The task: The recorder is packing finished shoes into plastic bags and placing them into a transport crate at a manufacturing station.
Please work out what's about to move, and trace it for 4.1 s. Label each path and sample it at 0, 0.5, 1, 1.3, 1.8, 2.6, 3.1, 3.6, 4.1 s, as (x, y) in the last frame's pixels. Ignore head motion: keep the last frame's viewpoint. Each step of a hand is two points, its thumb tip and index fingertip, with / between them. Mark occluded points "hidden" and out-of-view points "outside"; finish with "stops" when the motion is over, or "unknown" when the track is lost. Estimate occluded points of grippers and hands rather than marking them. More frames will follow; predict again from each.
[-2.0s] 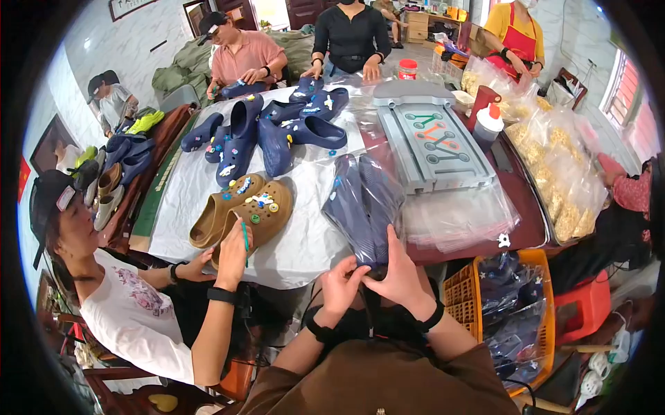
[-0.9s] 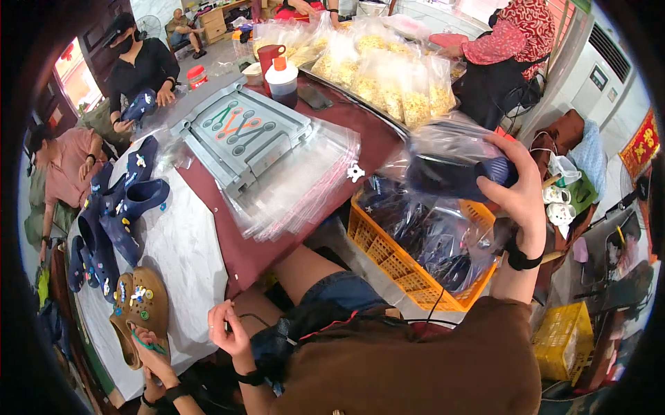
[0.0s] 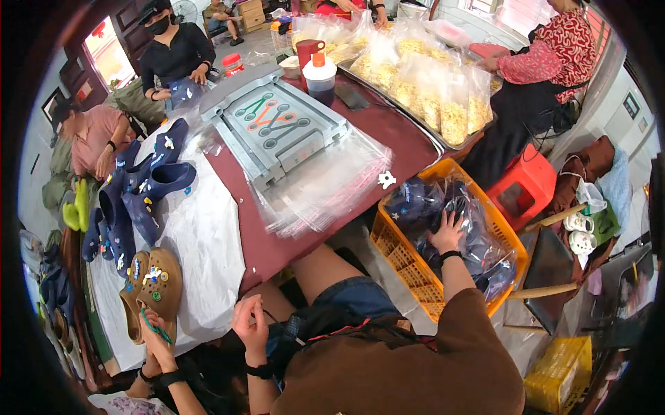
bagged pair of navy clogs: (449, 213) (433, 218) (415, 227) stops
clear plastic bag: hidden hidden hidden hidden (325, 178) (325, 184) (337, 179) (331, 188) (276, 164)
left hand: (255, 302)/(257, 298) (258, 304)/(258, 299) (256, 309)/(256, 305) (257, 308)/(257, 304) (257, 309)/(256, 305) (264, 288)/(257, 276) (295, 190)/(283, 162) (282, 187)/(277, 164) (236, 208)/(252, 194)
right hand: (430, 231)/(446, 209) (437, 204)/(446, 193) (332, 189)/(339, 175) (325, 190)/(331, 175) (315, 174)/(318, 173) (305, 222)/(311, 223) (308, 222)/(313, 222) (337, 238)/(340, 234) (364, 191)/(357, 192)

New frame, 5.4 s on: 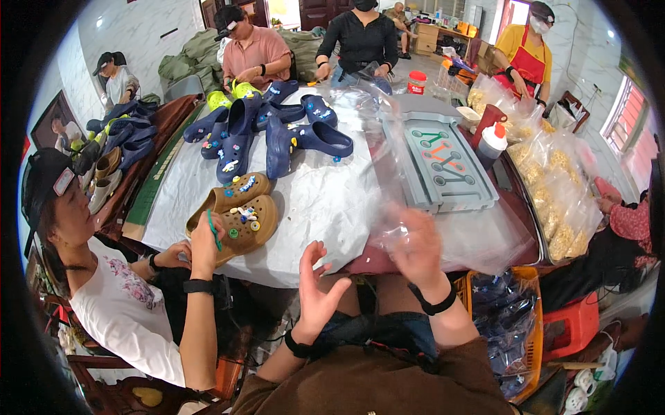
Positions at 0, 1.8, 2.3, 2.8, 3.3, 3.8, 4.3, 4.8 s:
clear plastic bag: (379, 171) (345, 205) (343, 216) (341, 213) (340, 211) (339, 194) stops
brown clog with charms: (241, 228) (241, 228) (241, 228) (241, 228) (241, 228) (241, 228) (258, 244) (347, 218)
left hand: (350, 281)/(315, 243) (344, 248)/(345, 242) (336, 243)/(334, 240) (348, 250)/(346, 237) (339, 255)/(349, 234) (348, 251)/(347, 234) (352, 254)/(350, 236) (342, 255)/(345, 240)
right hand: (391, 235)/(394, 229) (370, 253)/(391, 232) (390, 245)/(396, 240) (374, 261)/(372, 250) (375, 255)/(385, 237) (303, 245)/(290, 220) (300, 230)/(281, 211) (388, 198)/(376, 181)

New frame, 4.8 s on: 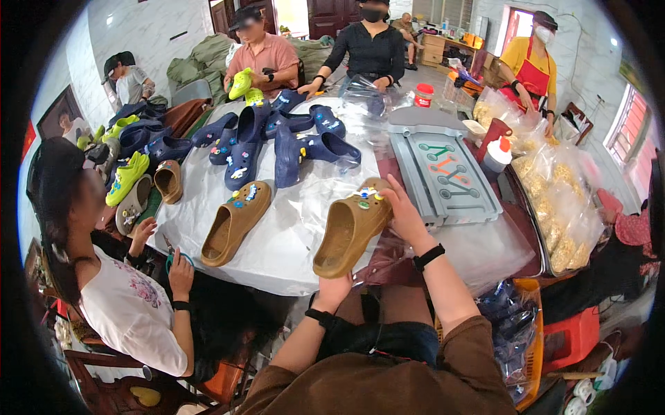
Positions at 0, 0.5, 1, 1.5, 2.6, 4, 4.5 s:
clear plastic bag: (348, 197) (348, 197) (348, 216) (336, 213) (361, 201) (355, 211) (377, 215)
brown clog with charms: (353, 228) (365, 232) (422, 235) (404, 274) (380, 260) (380, 248) (385, 241)
left hand: (347, 265)/(349, 250) (359, 268)/(354, 251) (347, 260)/(350, 241) (335, 247)/(336, 231) (356, 256)/(364, 231) (346, 266)/(354, 245) (353, 283)/(317, 251)
right hand: (393, 210)/(382, 192) (340, 283)/(341, 265) (428, 284)/(442, 260) (454, 322)/(457, 287) (391, 329)/(404, 319) (404, 296)/(412, 277) (403, 281)/(408, 266)

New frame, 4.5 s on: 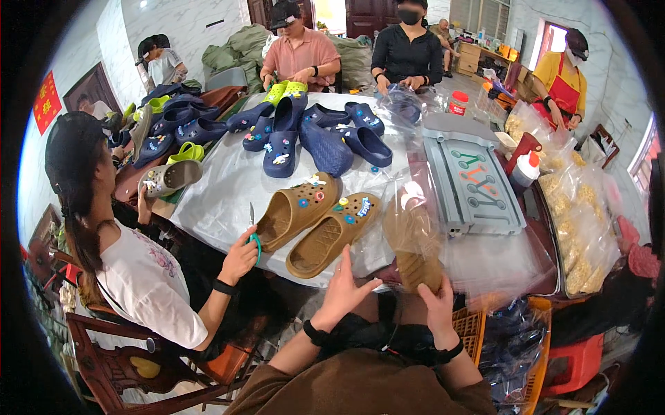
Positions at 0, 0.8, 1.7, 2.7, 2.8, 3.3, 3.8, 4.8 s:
clear plastic bag: (410, 213) (414, 230) (417, 227) (424, 202) (423, 202) (417, 210) (414, 200) (403, 199)
brown clog with charms: (414, 241) (428, 233) (424, 225) (429, 204) (428, 204) (426, 214) (429, 212) (412, 197)
brown clog with charms: (332, 234) (332, 234) (336, 233) (396, 283) (386, 284) (357, 279) (381, 265) (414, 264)
left hand: (376, 279)/(344, 244) (364, 289)/(360, 263) (330, 266)/(323, 253) (365, 315)/(375, 298) (357, 317)/(367, 302) (343, 310)/(346, 297) (385, 286)/(385, 275) (386, 236)/(384, 219)
right hand: (425, 282)/(431, 268) (406, 278)/(423, 272) (398, 278)/(417, 274) (413, 260)/(423, 244) (409, 263)/(416, 250) (406, 264)/(416, 253) (409, 268)/(426, 246) (433, 304)/(445, 272)

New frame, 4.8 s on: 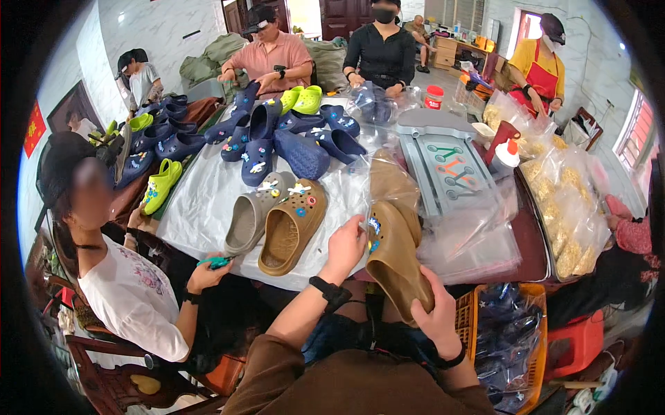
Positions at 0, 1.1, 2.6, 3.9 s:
clear plastic bag: (379, 197) (370, 200) (370, 210) (358, 207)
brown clog with charms: (395, 192) (395, 192) (395, 192) (375, 203)
brown clog with charms: (395, 261) (388, 265) (388, 251) (352, 245)
left hand: (366, 236)/(363, 219) (342, 227)/(341, 224) (377, 256)/(381, 245) (373, 310)/(353, 267)
right hand: (418, 301)/(426, 267) (417, 309)/(421, 274) (424, 296)/(426, 260) (411, 240)/(416, 213)

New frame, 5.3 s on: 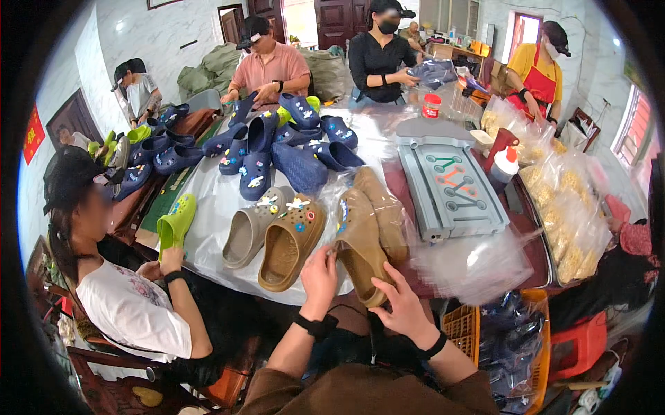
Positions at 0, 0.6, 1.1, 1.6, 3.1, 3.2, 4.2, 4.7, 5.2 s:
clear plastic bag: (369, 216) (361, 218) (358, 221) (344, 220) (374, 221) (374, 221) (367, 219) stops
brown clog with charms: (388, 215) (388, 215) (388, 215) (361, 214) (394, 227) (394, 227) (386, 221) (385, 215) (378, 214)
brown clog with charms: (361, 246) (353, 246) (350, 242) (337, 232) (364, 236) (364, 236) (352, 232) stops
left hand: (334, 256)/(329, 247) (335, 249)/(334, 252) (343, 255)/(343, 250) (343, 279)/(343, 277) (385, 299)/(352, 259) (387, 297)/(354, 258) (368, 290)/(333, 255) (381, 287)/(342, 250) (374, 287)/(356, 267)
right hand: (375, 310)/(371, 281) (368, 310)/(361, 286) (362, 306)/(359, 279) (357, 304)/(356, 272) (384, 290)/(419, 234) (384, 290)/(416, 233) (403, 250)/(410, 233) (398, 243)/(407, 227) (388, 251)/(398, 242)

